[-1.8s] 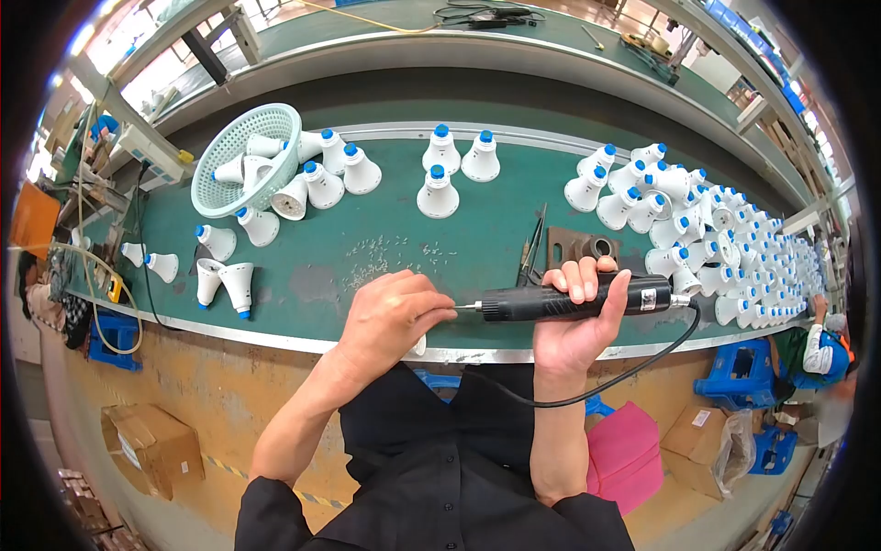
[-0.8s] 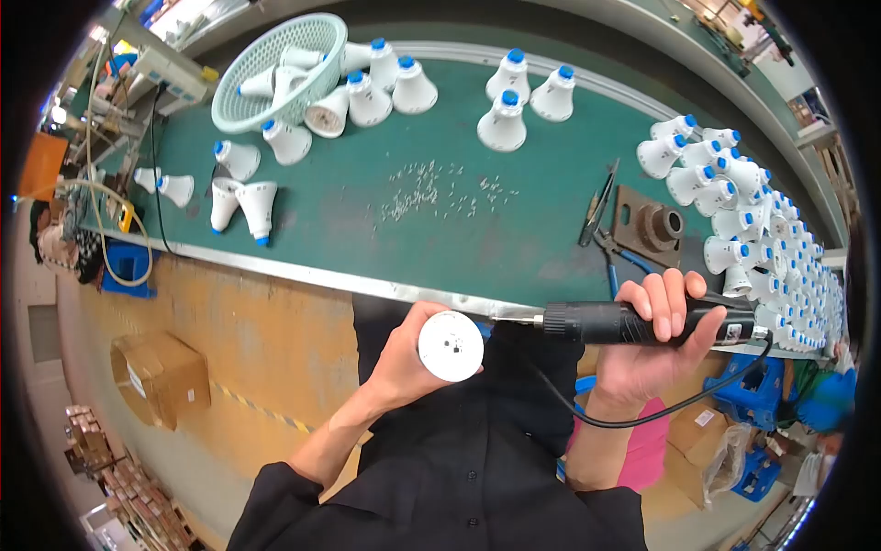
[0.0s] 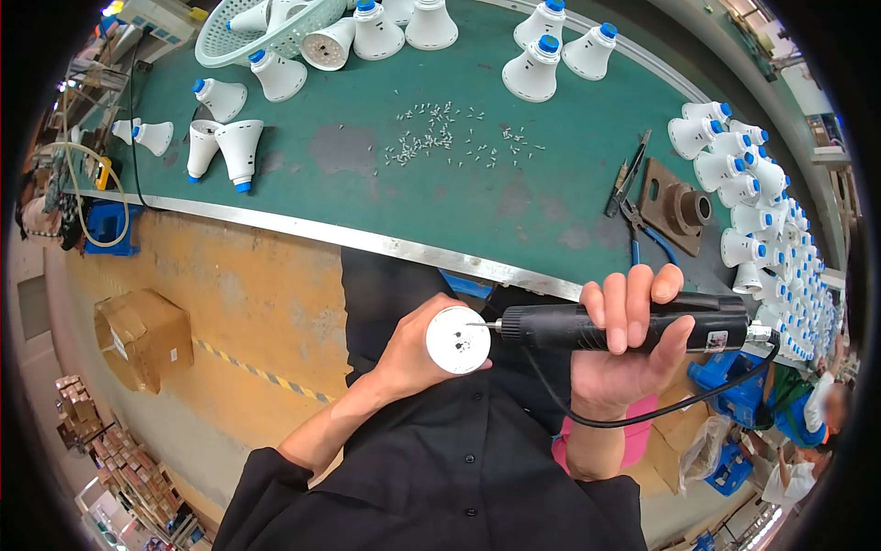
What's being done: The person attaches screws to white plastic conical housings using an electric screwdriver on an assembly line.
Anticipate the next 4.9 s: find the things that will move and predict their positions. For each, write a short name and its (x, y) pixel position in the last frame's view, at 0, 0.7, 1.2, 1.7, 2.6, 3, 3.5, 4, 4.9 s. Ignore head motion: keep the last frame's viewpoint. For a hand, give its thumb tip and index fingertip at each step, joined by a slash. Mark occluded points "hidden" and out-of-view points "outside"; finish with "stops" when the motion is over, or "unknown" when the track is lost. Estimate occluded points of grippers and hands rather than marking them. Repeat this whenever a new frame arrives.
black electric screwdriver: (622, 325) (617, 319) (615, 314) (612, 306) (612, 315) (705, 300) (709, 313) (709, 308) (717, 311)
white conical housing with blue cap: (457, 339) (461, 344) (463, 346) (465, 346) (464, 346) (476, 331) (631, 270) (747, 200) (774, 205)
left hand: (483, 362)/(471, 313) (487, 363)/(468, 317) (485, 362)/(469, 318) (479, 357)/(472, 319) (479, 363)/(475, 323) (484, 365)/(484, 299) (586, 307)/(608, 225) (701, 246)/(707, 204) (740, 239)/(746, 206)
right hand: (698, 324)/(663, 298) (665, 313)/(644, 283) (658, 304)/(638, 279) (624, 288)/(618, 268) (603, 323)/(606, 287) (736, 307)/(722, 287) (735, 312)/(725, 299) (730, 299)/(723, 292) (730, 299)/(723, 295)

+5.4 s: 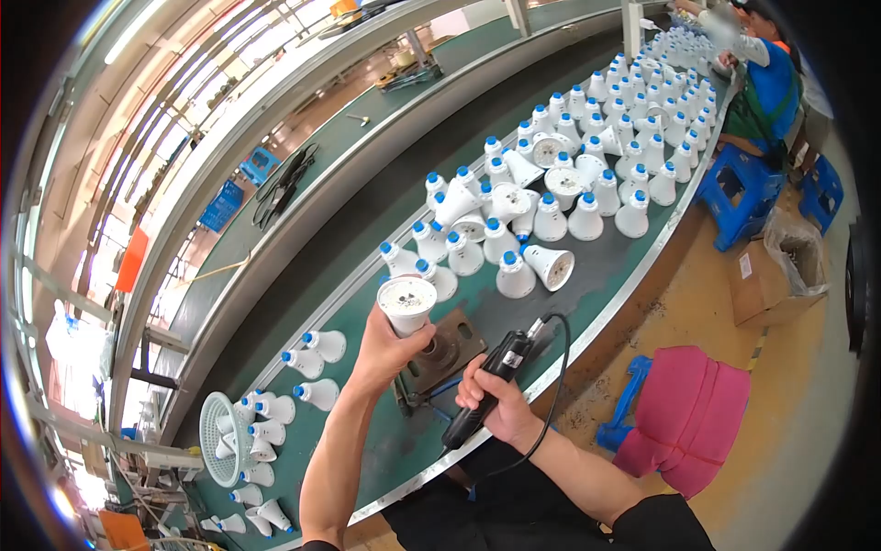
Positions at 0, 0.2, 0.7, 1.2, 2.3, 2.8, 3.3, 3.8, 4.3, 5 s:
black electric screwdriver: (489, 387) (491, 386) (490, 386) (427, 424) hidden (360, 430) (385, 432) (450, 426) (437, 446) (406, 506)
white conical housing with blue cap: (407, 303) (436, 256) (508, 171) (508, 171) (508, 171) (508, 171) (508, 171) (508, 171) hidden hidden
white conical housing with blue cap: (319, 394) (319, 394) (319, 394) (319, 394) (319, 394) (319, 394) (319, 394) (319, 394) (298, 413) (439, 538)
left hand: (435, 327)/(420, 287) (457, 280)/(443, 233) (457, 231)/(447, 192) (318, 484)/(312, 477) (339, 478)/(321, 472) (341, 486)/(330, 480) (354, 480)/(341, 470) (308, 393)/(314, 370) (290, 429)/(289, 404) (444, 534)/(422, 523)
right hand: (480, 374)/(477, 375) (481, 373)/(476, 374) (478, 377)/(476, 375) (435, 396)/(430, 396) unknown

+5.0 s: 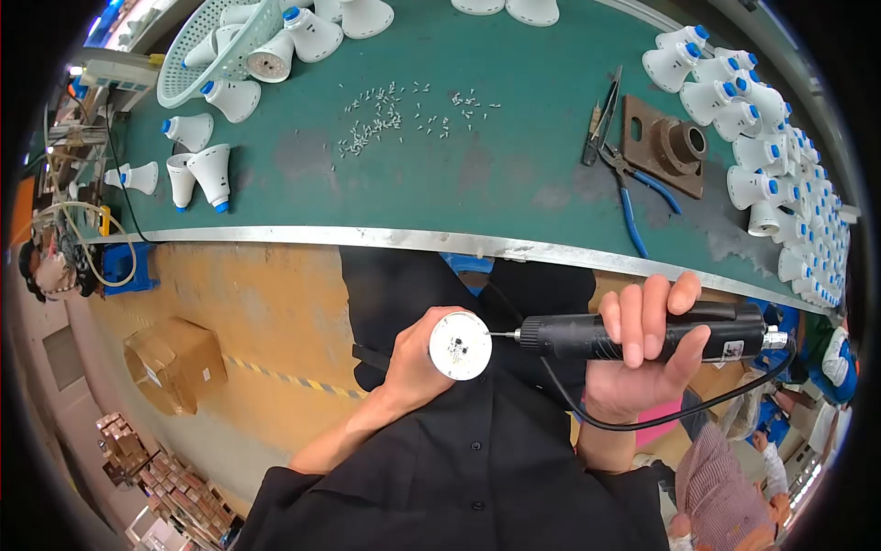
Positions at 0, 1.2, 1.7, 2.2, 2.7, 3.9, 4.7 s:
black electric screwdriver: (640, 335) (616, 307) (610, 310) (610, 315) (669, 283) (720, 185) (771, 306)
white conical housing with blue cap: (460, 346) (461, 343) (463, 341) (464, 343) (434, 313) hidden hidden
left hand: (480, 348)/(467, 315) (468, 338)/(465, 311) (470, 339)/(466, 313) (471, 339)/(467, 314) (445, 307)/(441, 270) (512, 161)/(524, 121) (581, 219)/(595, 213)
right hand: (709, 334)/(680, 308) (658, 293)/(637, 272) (640, 299)/(617, 283) (641, 315)/(618, 289) (747, 306)/(712, 259) (772, 179)/(742, 171) (798, 283)/(780, 268)

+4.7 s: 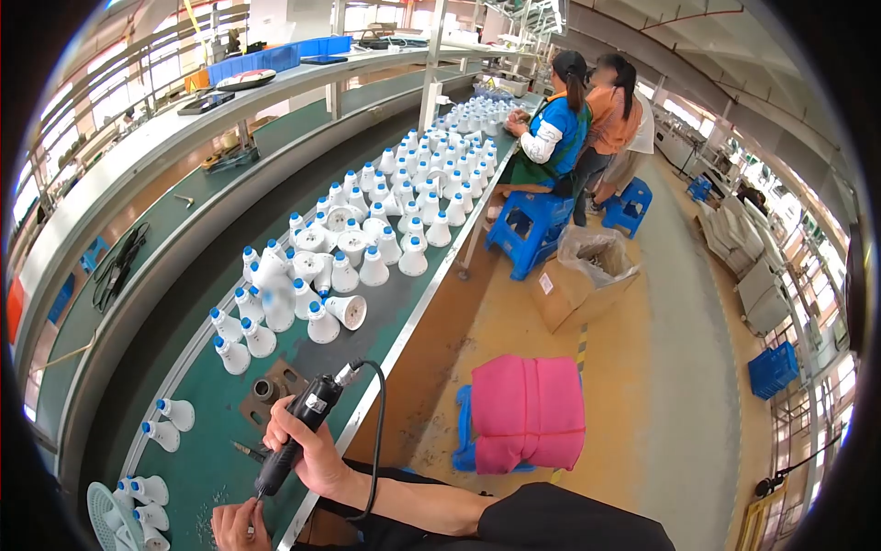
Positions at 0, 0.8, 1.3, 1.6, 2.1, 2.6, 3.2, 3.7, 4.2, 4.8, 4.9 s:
black electric screwdriver: (297, 433) (272, 455) (263, 468) (263, 468) (266, 481) (261, 526) (261, 526) (252, 537) (255, 530) (256, 539) (257, 538)
white conical housing with blue cap: hidden (218, 550) (218, 550) (218, 550) outside outside stops
left hand: (253, 510)/(252, 504) (257, 517)/(248, 510) (259, 533)/(249, 527) (255, 543)/(212, 529) outside outside stops
right hand: (282, 411)/(280, 418) (274, 415)/(263, 427) (256, 425)/(250, 435) (255, 426)/(249, 436) (257, 439)/(249, 447) (247, 503)/(249, 506) (249, 510)/(248, 507) (245, 535)/(245, 524) (242, 519)/(244, 515) (250, 539)/(249, 526) (249, 538)/(249, 526)

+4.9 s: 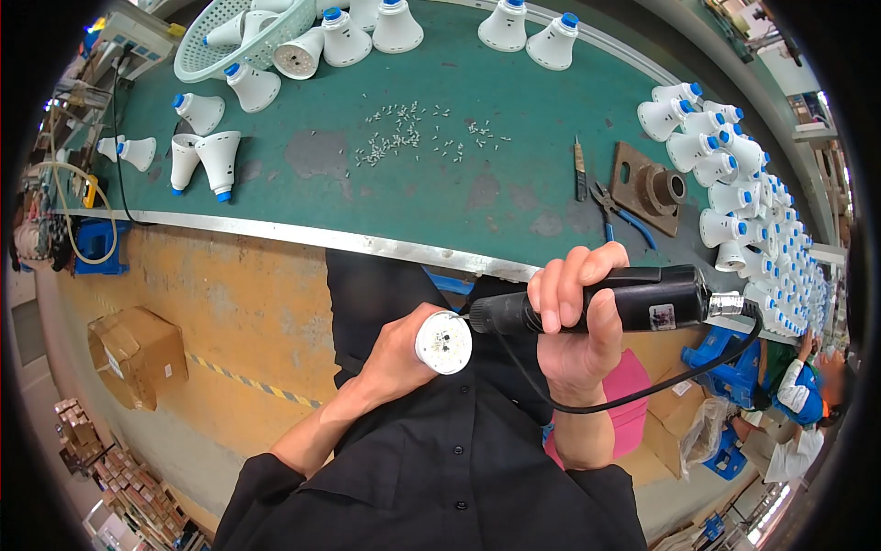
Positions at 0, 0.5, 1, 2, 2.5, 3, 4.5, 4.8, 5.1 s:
black electric screwdriver: (589, 304) (588, 303) (594, 311) (636, 148) (654, 175) (688, 247) (644, 302) (616, 299) (609, 292)
white conical housing with blue cap: (443, 343) (443, 341) (447, 344) (458, 164) (465, 138) (465, 138) (445, 324) (448, 332) (449, 333)
left hand: (456, 349)/(450, 322) (453, 347)/(449, 320) (458, 349)/(456, 323) (466, 236)/(460, 152) (481, 202)/(469, 137) (507, 214)/(520, 197) (473, 346)/(458, 307) (458, 340)/(456, 309) unknown
right hand: (591, 295)/(594, 275) (611, 296)/(591, 279) (610, 322)/(592, 291) (684, 130)/(660, 125) (711, 162)/(687, 154) (756, 248)/(732, 227) (721, 303)/(687, 275) (682, 300)/(647, 273) (670, 291)/(636, 265)

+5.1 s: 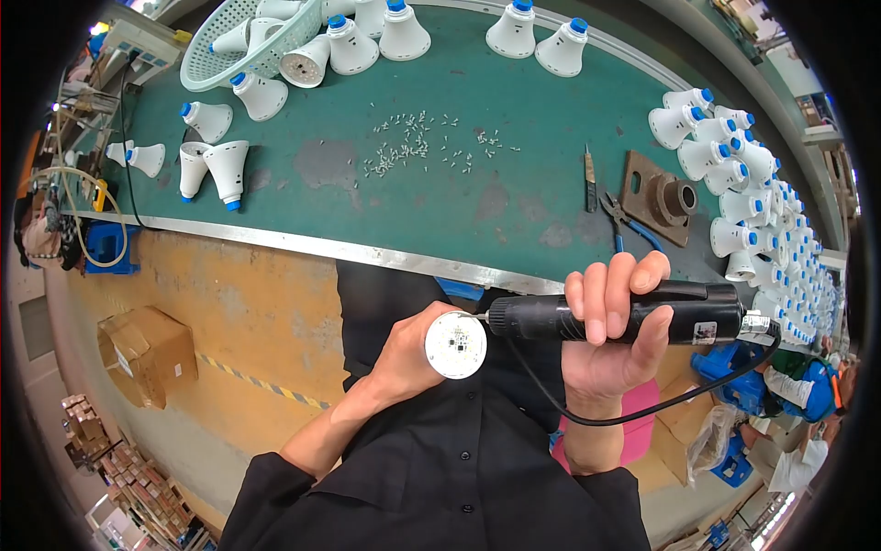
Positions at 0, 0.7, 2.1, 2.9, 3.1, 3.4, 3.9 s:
black electric screwdriver: (614, 315) (621, 317) (656, 333) (703, 301) (702, 302) (709, 302) (717, 311)
white conical housing with blue cap: (456, 346) (458, 346) (461, 348) (628, 143) (661, 91) (715, 104) (751, 136)
right hand: (676, 316)/(642, 287) (664, 318)/(635, 285) (711, 364)/(684, 320) (736, 298)/(725, 290) stops

